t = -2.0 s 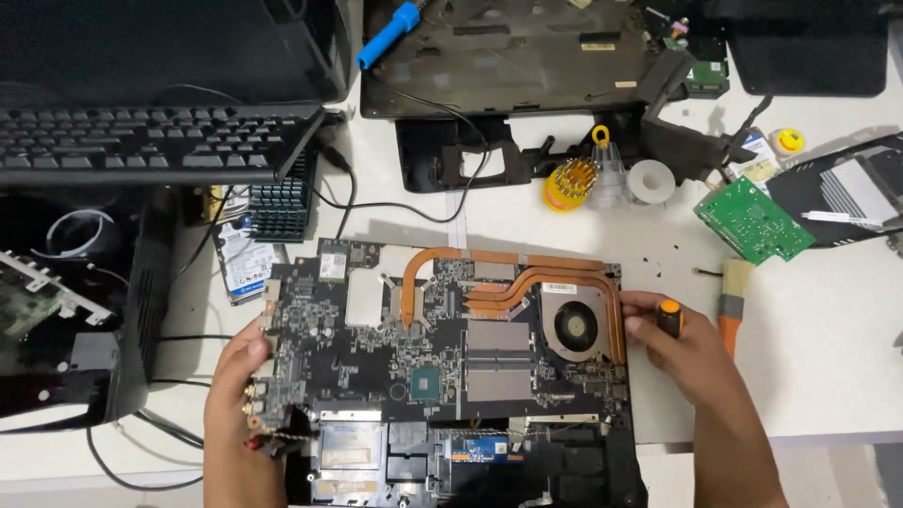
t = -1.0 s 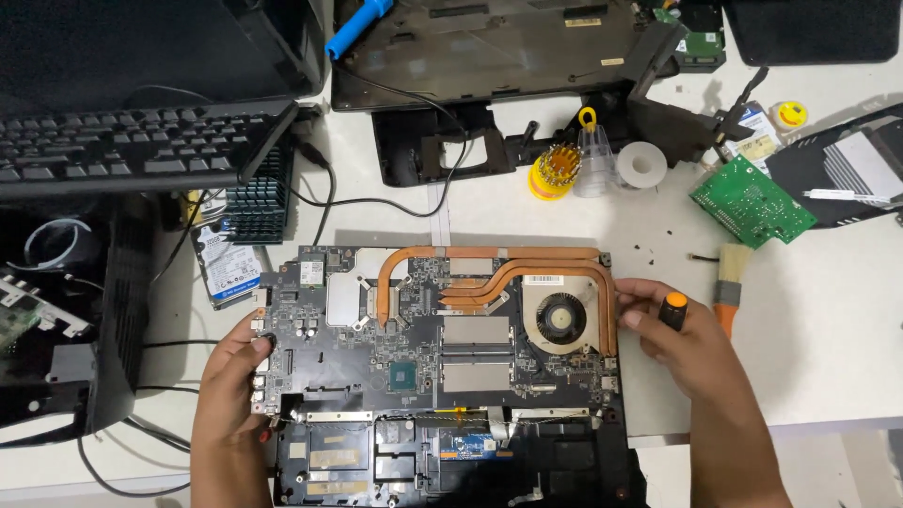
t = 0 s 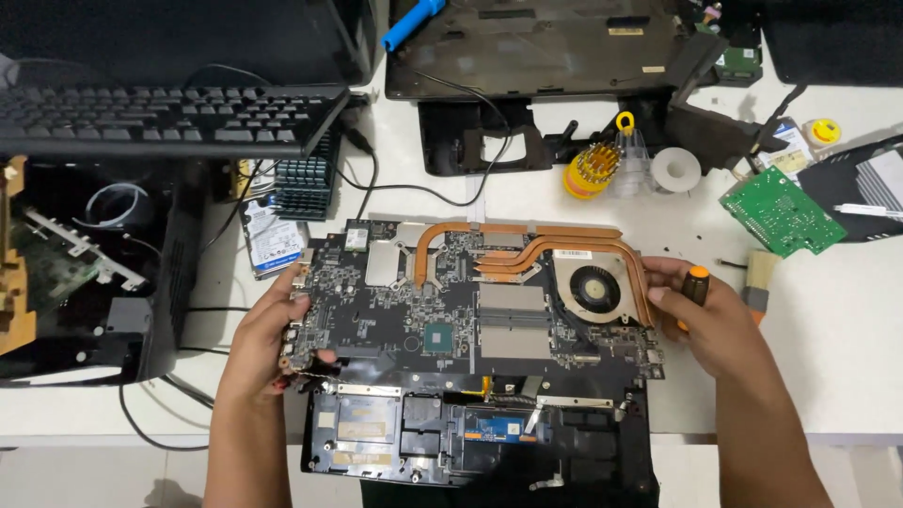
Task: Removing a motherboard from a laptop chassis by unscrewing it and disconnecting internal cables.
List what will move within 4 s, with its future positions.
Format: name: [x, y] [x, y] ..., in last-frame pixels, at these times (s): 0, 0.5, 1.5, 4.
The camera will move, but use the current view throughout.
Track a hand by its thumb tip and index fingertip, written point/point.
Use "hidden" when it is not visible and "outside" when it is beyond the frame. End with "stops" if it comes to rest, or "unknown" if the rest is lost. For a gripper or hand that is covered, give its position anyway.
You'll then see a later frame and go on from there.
laptop motherboard with fan and copper heat pipes: [473, 308] [473, 313] [478, 282] [537, 403]
black laptop chassis: [477, 406] [474, 407] [475, 372] [533, 332]
orange and black screwdriver: [694, 289] [673, 282] [692, 245] hidden
left hand: [298, 309]/[306, 263] [313, 323]/[312, 273] [320, 292]/[295, 253] [289, 332]/[265, 323]
right hand: [658, 294]/[644, 266] [647, 297]/[648, 265] [664, 253]/[676, 234] [818, 395]/[819, 350]

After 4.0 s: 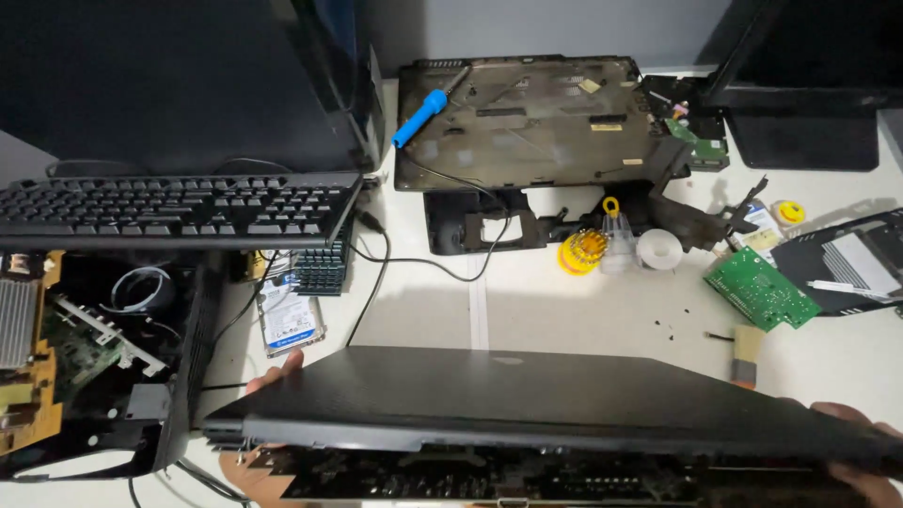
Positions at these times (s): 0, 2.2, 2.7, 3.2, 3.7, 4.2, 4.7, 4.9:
laptop motherboard with fan and copper heat pipes: [550, 477] [530, 462] [545, 457] [560, 465] [581, 361] [560, 329] [536, 344] [514, 341]
black laptop chassis: [543, 402] [528, 368] [552, 372] [558, 381] [587, 298] [571, 270] [537, 414] [494, 427]
orange and black screwdriver: hidden hidden hidden outside [860, 412] [837, 369] [819, 337] [811, 322]
left hand: [312, 412]/[291, 405] [325, 427]/[310, 425] [331, 429]/[303, 428] [325, 450]/[288, 450] [323, 367]/[309, 347] [316, 352]/[300, 340] [253, 398]/[225, 360] [275, 365]/[261, 323]

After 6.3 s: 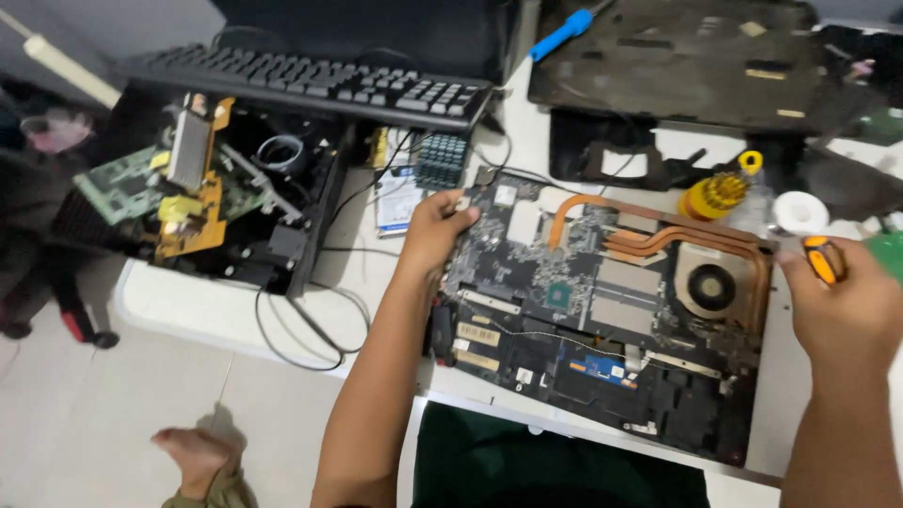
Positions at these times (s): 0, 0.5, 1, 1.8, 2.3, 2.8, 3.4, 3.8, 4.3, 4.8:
orange and black screwdriver: [824, 261] [503, 441] [524, 383] [426, 438] [406, 423] [420, 421] [796, 281] [836, 292] [793, 333] [809, 316]
left hand: [475, 216]/[475, 198] [486, 218]/[470, 190] [485, 223]/[473, 188] [482, 225]/[478, 188] [487, 224]/[477, 186] [482, 226]/[480, 186] [485, 226]/[482, 189] [488, 220]/[484, 186] [466, 220]/[471, 195] [468, 237]/[459, 194]
right hand: [784, 261]/[809, 251] [496, 414]/[488, 406] [526, 385]/[504, 385] [438, 413]/[432, 404] [425, 402]/[424, 396] [441, 399]/[438, 386] [787, 296]/[783, 288] [820, 300]/[822, 281] [760, 329]/[778, 303] [770, 313]/[770, 299]

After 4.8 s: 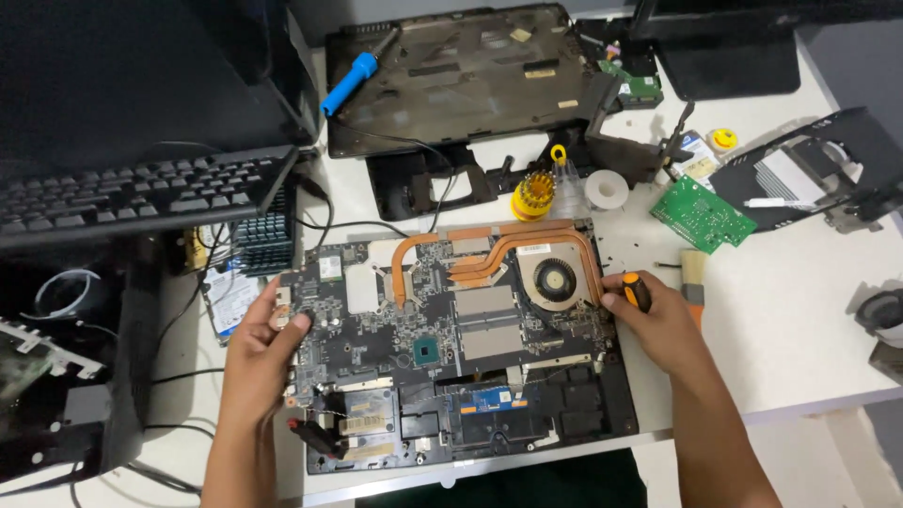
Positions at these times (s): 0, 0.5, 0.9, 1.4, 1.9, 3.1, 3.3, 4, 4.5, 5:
orange and black screwdriver: [636, 292] [634, 284] [621, 273] [629, 262] [628, 262] [643, 270] [632, 272] [632, 273] [631, 275] [642, 274]
left hand: [301, 323]/[281, 276] [301, 326]/[285, 277] [304, 331]/[286, 285] [307, 321]/[294, 280] [300, 316]/[288, 276] [284, 343]/[280, 284] [297, 360]/[269, 286] [312, 357]/[296, 307] [311, 353]/[298, 313] [311, 363]/[302, 319]
right hand: [606, 299]/[605, 284] [606, 290]/[600, 284] [597, 280]/[597, 268] [607, 271]/[602, 261] [603, 274]/[600, 256] [610, 297]/[613, 252] [610, 300]/[608, 258] [610, 286]/[608, 254] [612, 294]/[604, 256] [621, 290]/[612, 260]

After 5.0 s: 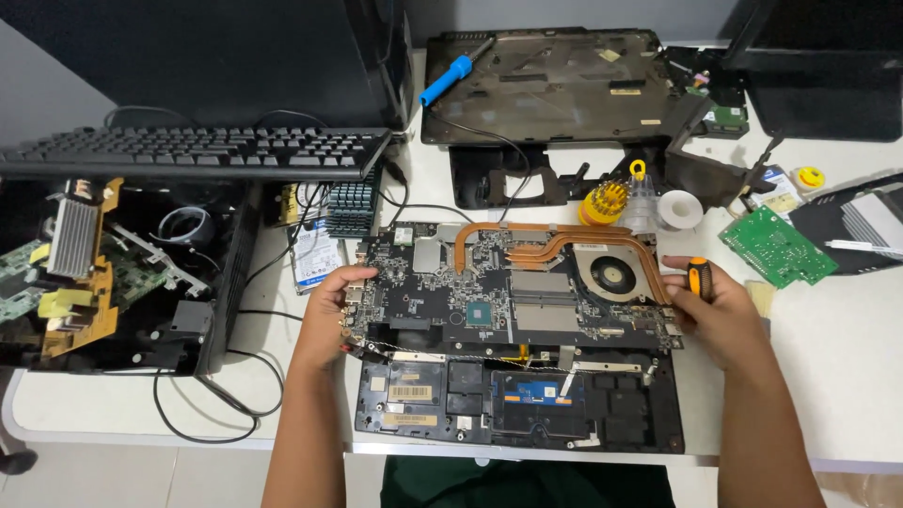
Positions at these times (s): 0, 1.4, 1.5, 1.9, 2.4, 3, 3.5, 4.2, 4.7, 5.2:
laptop motherboard with fan and copper heat pipes: [511, 291] [508, 288] [507, 288] [508, 289] [500, 286] [503, 288] [523, 301] [549, 280] [558, 290] [570, 297]
black laptop chassis: [516, 367] [516, 367] [516, 367] [516, 367] [516, 367] [511, 361] [521, 381] [564, 234] [567, 243] [571, 255]
orange and black screwdriver: [698, 279] [581, 393] [581, 393] [580, 391] [693, 318] [656, 297] [703, 295] [816, 308] [834, 295] [845, 300]
left hand: [375, 313]/[375, 272] [383, 322]/[377, 282] [383, 322]/[377, 282] [383, 320]/[377, 282] [357, 315]/[353, 241] [372, 284]/[370, 279] [383, 308]/[373, 288] [341, 291]/[310, 279] [358, 300]/[326, 286] [366, 299]/[293, 260]
right hand: [675, 293]/[670, 263] [589, 397]/[567, 364] [591, 399]/[566, 363] [589, 395]/[569, 363] [653, 323]/[662, 303] [627, 294]/[654, 288] [677, 286]/[680, 288] [803, 289]/[793, 280] [813, 297]/[815, 253] [819, 305]/[813, 270]

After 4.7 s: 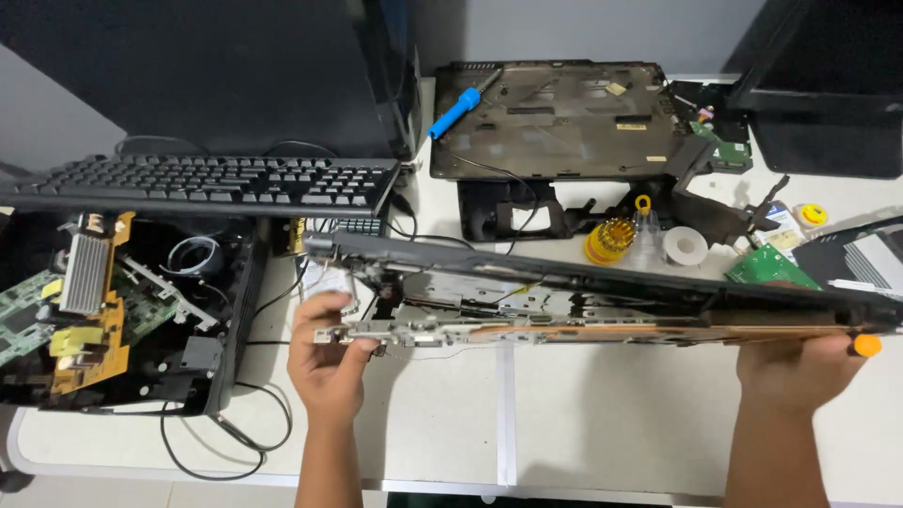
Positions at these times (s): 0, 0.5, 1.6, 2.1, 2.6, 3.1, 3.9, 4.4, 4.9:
laptop motherboard with fan and copper heat pipes: [578, 334] [587, 334] [603, 363] [607, 361] [595, 402] [588, 378] [610, 328] [616, 293] [613, 290]
black laptop chassis: [586, 282] [588, 288] [596, 322] [594, 309] [576, 334] [571, 313] [607, 282] [615, 240] [643, 240]
orange and black screwdriver: [861, 346] [873, 354] [900, 383] [893, 374] [881, 385] [855, 408] [875, 373] [868, 325] outside
left hand: [377, 340]/[346, 328] [385, 340]/[315, 306] [593, 353]/[611, 336] [596, 355]/[610, 336] [601, 393]/[612, 383] [576, 371]/[587, 369] [597, 316]/[593, 299] [603, 278]/[600, 262] [602, 273]/[598, 252]
right hand: [839, 348]/[840, 300] [847, 359]/[838, 318] [823, 361]/[831, 323] [827, 387]/[815, 346] [798, 381]/[808, 350] [781, 365]/[801, 342] [813, 340]/[815, 321] [788, 311]/[831, 274] [856, 303]/[886, 278]

